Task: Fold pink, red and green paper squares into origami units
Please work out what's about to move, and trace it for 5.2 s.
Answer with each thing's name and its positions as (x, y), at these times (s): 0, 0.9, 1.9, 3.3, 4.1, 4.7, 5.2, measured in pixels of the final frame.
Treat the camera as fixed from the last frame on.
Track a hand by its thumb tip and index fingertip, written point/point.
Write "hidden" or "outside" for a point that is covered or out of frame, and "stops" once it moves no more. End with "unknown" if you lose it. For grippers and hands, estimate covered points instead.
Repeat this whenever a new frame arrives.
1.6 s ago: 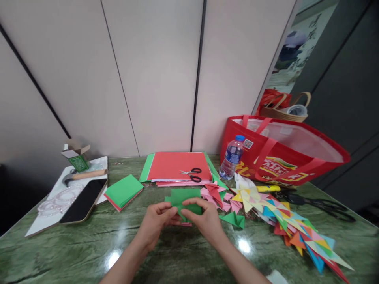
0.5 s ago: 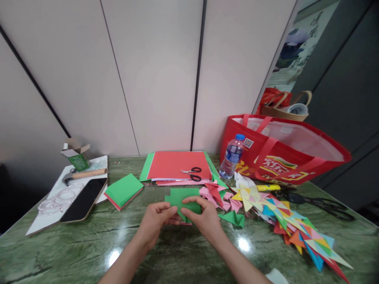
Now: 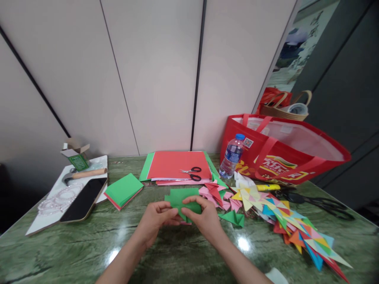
green origami paper square: (184, 200) (180, 203) (179, 202) (179, 201) (182, 220) (180, 211) (180, 217)
left hand: (180, 210)/(180, 212) (180, 218)/(183, 215) (183, 213)/(183, 219) (179, 209)/(182, 213) (181, 225)/(179, 230) (178, 206)/(176, 215) (179, 209)/(170, 217)
right hand: (184, 209)/(183, 204) (181, 214)/(180, 209) (182, 214)/(185, 195) (185, 215)/(185, 193) (187, 205)/(185, 193) (186, 203)/(186, 200) (189, 201)/(184, 194)

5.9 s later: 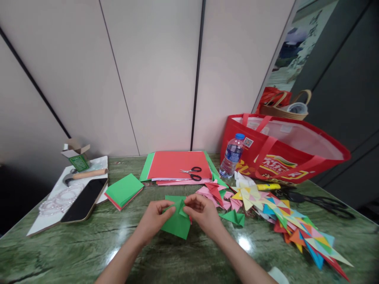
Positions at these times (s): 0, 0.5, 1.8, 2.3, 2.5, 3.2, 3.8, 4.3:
green origami paper square: (177, 221) (177, 225) (178, 231) stops
left hand: (179, 208)/(181, 208) (180, 211)/(180, 207) (184, 220)/(182, 209) (183, 221)/(182, 208) (184, 222)/(184, 209) (184, 218)/(182, 206) (185, 218)/(182, 214) (186, 222)/(182, 214)
right hand: (184, 210)/(185, 205) (182, 216)/(187, 203) (182, 220)/(184, 210) (181, 216)/(183, 207) (182, 213)/(182, 209) (180, 216)/(183, 212) (180, 215)/(185, 215) (181, 216)/(185, 215)

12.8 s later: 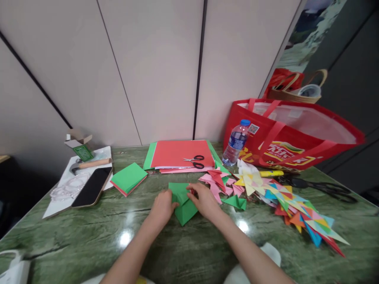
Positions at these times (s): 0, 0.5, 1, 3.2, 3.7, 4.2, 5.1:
green origami paper square: (186, 211) (184, 207) (185, 213) (183, 196) (183, 197) (182, 197) (186, 202)
left hand: (176, 205)/(172, 198) (184, 192)/(176, 197) (189, 196)/(174, 200) (185, 188)/(178, 197) (185, 188)/(182, 196) (184, 187)/(180, 195) (186, 187)/(181, 198)

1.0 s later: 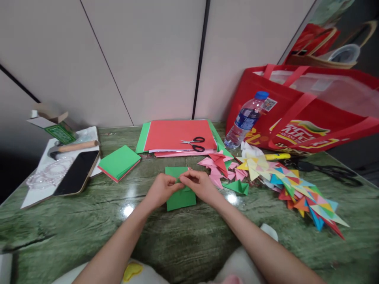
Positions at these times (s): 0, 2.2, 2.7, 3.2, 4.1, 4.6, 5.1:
green origami paper square: (181, 196) (179, 180) (179, 180) (178, 181) (182, 185) (182, 186) (181, 191)
left hand: (187, 184)/(169, 189) (182, 175)/(174, 185) (182, 176)/(178, 183) (181, 175)/(176, 183) (183, 175)/(178, 186) (183, 176)/(177, 186) (186, 179)/(176, 189)

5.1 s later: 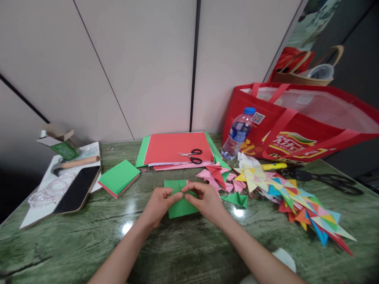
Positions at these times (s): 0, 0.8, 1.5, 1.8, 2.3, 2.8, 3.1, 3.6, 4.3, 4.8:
green origami paper square: (182, 205) (186, 207) (185, 201) (187, 195) (185, 189) (185, 177) (186, 177) stops
left hand: (185, 194)/(176, 205) (187, 196)/(173, 207) (181, 189)/(179, 182) (184, 192)/(182, 184) (183, 193)/(184, 190) (181, 193)/(182, 187) (183, 191)/(180, 179) (182, 192)/(185, 186) (181, 190)/(183, 185) (181, 191)/(180, 187)
right hand: (186, 195)/(183, 192) (186, 189)/(185, 185) (191, 189)/(187, 187) (192, 190)/(186, 188) (188, 192)/(187, 191) (188, 189)/(190, 187) stops

